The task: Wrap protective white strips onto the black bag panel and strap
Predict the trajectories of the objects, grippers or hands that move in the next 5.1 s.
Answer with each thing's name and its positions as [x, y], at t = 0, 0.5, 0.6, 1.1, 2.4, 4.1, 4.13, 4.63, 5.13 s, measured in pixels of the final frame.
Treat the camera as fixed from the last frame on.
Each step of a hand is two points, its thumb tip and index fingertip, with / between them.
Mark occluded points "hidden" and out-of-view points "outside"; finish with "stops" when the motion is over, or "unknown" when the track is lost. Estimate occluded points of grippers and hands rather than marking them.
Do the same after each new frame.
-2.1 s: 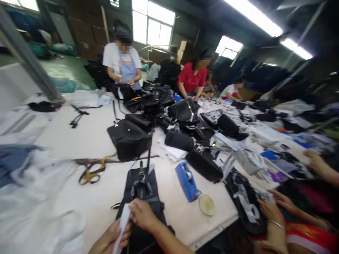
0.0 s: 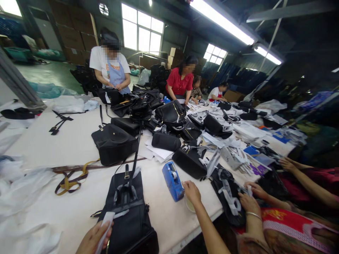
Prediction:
white protective strip: [105, 231] [102, 232] [103, 232] [95, 240] [93, 238] [94, 238] [94, 237] [96, 237] [98, 238]
left hand: [111, 221]/[112, 227] [109, 222]/[111, 229] [109, 222]/[111, 228] [102, 220]/[107, 226] [99, 218]/[104, 221] unknown
right hand: [185, 183]/[185, 187] [185, 188]/[184, 194] [185, 190]/[184, 197] [156, 203]/[154, 206] [104, 212]/[104, 211] [99, 253]/[103, 235] [101, 252]/[104, 233] [183, 184]/[183, 190] [186, 193]/[185, 200]

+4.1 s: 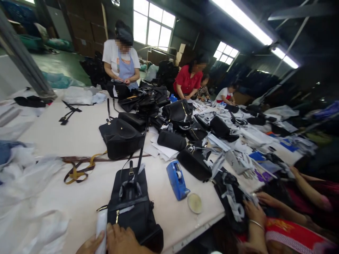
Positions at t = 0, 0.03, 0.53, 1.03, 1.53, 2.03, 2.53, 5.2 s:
white protective strip: [101, 230] [101, 229] [102, 229] [103, 230] [109, 231] [109, 235] [103, 233] [101, 231]
right hand: [106, 245]/[110, 228] [108, 244]/[111, 227] [188, 185]/[187, 190] [191, 195]/[189, 201] [132, 214]/[129, 218] [113, 229]/[104, 222] [107, 226]/[108, 206] [161, 180]/[157, 179]

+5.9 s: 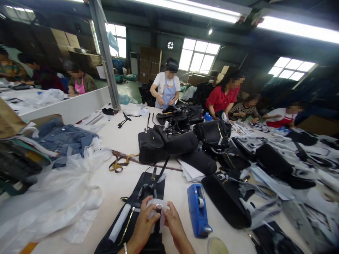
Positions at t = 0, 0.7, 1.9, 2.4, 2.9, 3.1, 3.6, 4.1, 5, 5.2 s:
white protective strip: [158, 210] [155, 211] hidden [163, 216] [163, 215] stops

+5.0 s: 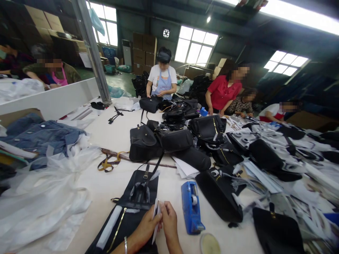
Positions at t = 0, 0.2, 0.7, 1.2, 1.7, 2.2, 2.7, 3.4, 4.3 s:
white protective strip: [156, 220] [156, 219] [160, 204] [158, 212] [160, 212] [164, 216] [159, 225] stops
right hand: [162, 203]/[159, 210] [164, 204]/[162, 197] [165, 203]/[164, 202] [164, 203]/[163, 204] [164, 206]/[164, 210] [165, 208]/[165, 204] [166, 209]/[164, 210] [204, 221]/[202, 227] [171, 211]/[167, 213]

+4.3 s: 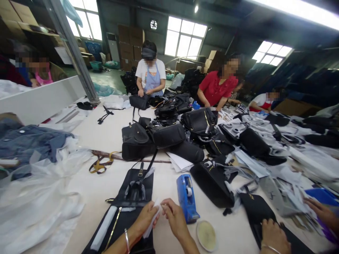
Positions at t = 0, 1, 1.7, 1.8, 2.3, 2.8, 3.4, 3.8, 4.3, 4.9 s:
white protective strip: [152, 219] [153, 214] [149, 213] [149, 212] [148, 211] [151, 212] [152, 215] [152, 214] [154, 211] [151, 212]
left hand: [162, 205]/[159, 211] [161, 200]/[161, 195] [150, 211]/[155, 217] [150, 213]/[155, 218] [154, 213]/[154, 216] [156, 213]/[156, 217] [157, 216]/[157, 218] [157, 221]/[159, 217] [156, 209]/[158, 216] [155, 210]/[157, 217]
right hand: [165, 205]/[161, 207] [161, 198]/[159, 197] [153, 216]/[152, 211] [153, 215]/[152, 209] [184, 215]/[184, 204] [201, 212]/[199, 218] [182, 224]/[179, 226] [158, 217]/[152, 216] [158, 212]/[160, 206] [225, 199]/[222, 194]

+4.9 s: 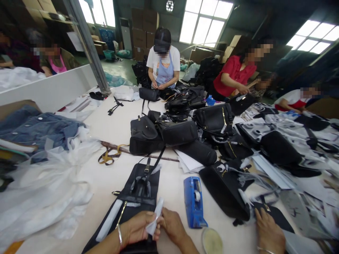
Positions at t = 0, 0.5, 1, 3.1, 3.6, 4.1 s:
black bag with straps: [134, 210] [134, 210] [134, 210] [116, 193] [140, 191] [142, 185]
white protective strip: [155, 217] [154, 220] [147, 215] hidden hidden hidden
left hand: [159, 216]/[161, 223] [159, 218]/[158, 225] [153, 225]/[144, 229] unknown
right hand: [242, 216]/[239, 209] [158, 216]/[159, 223] [154, 206]/[157, 216] [150, 130]/[158, 119] [101, 201]/[96, 201] [112, 196]/[102, 189]

